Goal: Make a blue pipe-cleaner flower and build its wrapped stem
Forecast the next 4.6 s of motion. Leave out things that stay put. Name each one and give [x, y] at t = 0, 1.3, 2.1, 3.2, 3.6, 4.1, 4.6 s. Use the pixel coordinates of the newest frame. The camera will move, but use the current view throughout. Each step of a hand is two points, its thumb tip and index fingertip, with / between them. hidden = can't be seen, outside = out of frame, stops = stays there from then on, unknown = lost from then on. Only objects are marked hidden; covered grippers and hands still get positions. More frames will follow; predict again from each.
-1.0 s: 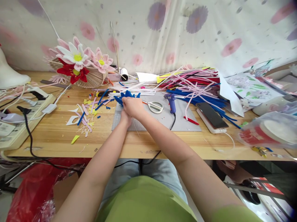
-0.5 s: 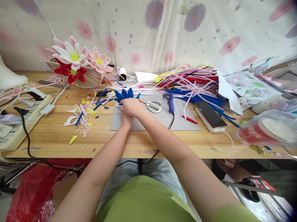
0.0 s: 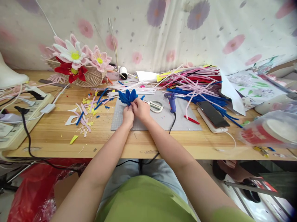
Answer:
purple hot glue gun: [171, 100] [171, 100] [171, 100] [156, 103] [149, 103] stops
right hand: [132, 103]/[133, 104] [132, 105]/[133, 106] [139, 105]/[139, 106] [152, 108]/[152, 107] [144, 109]/[146, 108] stops

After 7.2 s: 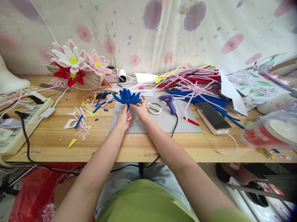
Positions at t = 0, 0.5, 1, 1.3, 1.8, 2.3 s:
right hand: [129, 105]/[141, 95] [131, 104]/[141, 96] [131, 105]/[140, 97] [131, 105]/[139, 97] [131, 105]/[136, 97] [142, 98]/[144, 91]

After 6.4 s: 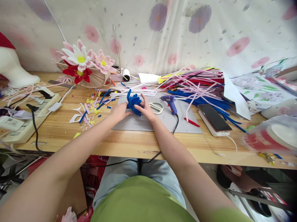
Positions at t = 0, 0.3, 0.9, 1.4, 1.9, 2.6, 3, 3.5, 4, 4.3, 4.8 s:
blue pipe-cleaner flower: [134, 104] [136, 104] [135, 105] [136, 106] [128, 96] [128, 95] [130, 95] [129, 94] [121, 86] [123, 85] [128, 91]
left hand: [133, 113]/[127, 107] [131, 109]/[128, 106] [129, 111]/[125, 109] [132, 107]/[134, 112] [129, 102]/[131, 103] [136, 103]/[134, 101] [135, 98]/[138, 98] [137, 99]/[137, 100] [130, 95]/[127, 96] [129, 95]/[128, 96] [130, 100]/[132, 100]

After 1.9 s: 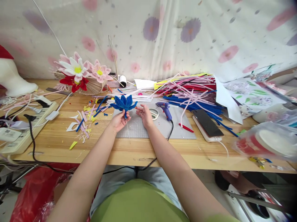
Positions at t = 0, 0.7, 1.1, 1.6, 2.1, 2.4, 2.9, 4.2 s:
blue pipe-cleaner flower: [124, 104] [124, 104] [126, 104] [124, 102] [117, 95] [118, 94] [124, 99] [125, 103]
left hand: [125, 110]/[127, 111] [132, 111]/[130, 109] [131, 106]/[133, 106] [132, 107]/[133, 108] [125, 104]/[123, 105] [125, 104]/[123, 105] [126, 108]/[128, 108] [130, 111]/[130, 112]
right hand: [145, 105]/[142, 105] [130, 112]/[131, 114] [134, 109]/[134, 114] [132, 111]/[132, 117] [137, 112]/[136, 110] [138, 112]/[137, 112] [135, 109]/[135, 111] [131, 109]/[130, 110]

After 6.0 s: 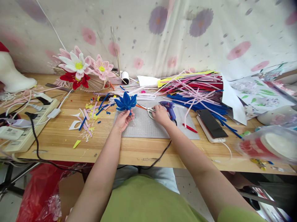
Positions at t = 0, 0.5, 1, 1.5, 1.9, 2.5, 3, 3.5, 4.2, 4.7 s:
white-handled scissors: [151, 111] [152, 112] [147, 115] [146, 113] [146, 113] [145, 113] [145, 112] [148, 112] [149, 117] [152, 115]
right hand: [153, 112]/[153, 109] [153, 117]/[153, 113] [145, 116]/[148, 113] [145, 115]/[148, 112] [146, 114]/[149, 111] [145, 114]/[149, 111] [146, 114]/[149, 111] [148, 113]/[151, 111] [151, 119]/[153, 116] [129, 107]/[134, 108]

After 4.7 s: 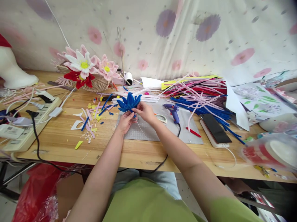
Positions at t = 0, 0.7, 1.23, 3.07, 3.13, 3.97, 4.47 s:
blue pipe-cleaner flower: [129, 103] [121, 100] [127, 93] [126, 104] [126, 104] [126, 106] [129, 113]
left hand: [135, 113]/[134, 113] [128, 110]/[128, 109] [119, 99]/[119, 98] [117, 105]/[118, 104] [118, 105]/[119, 105] [117, 108]/[119, 107] [119, 110]/[120, 110]
right hand: [133, 109]/[138, 109] [147, 113]/[147, 111] [152, 115]/[152, 116] [149, 114]/[148, 115] [148, 114]/[146, 116] [134, 117]/[138, 113] [150, 117]/[148, 115]

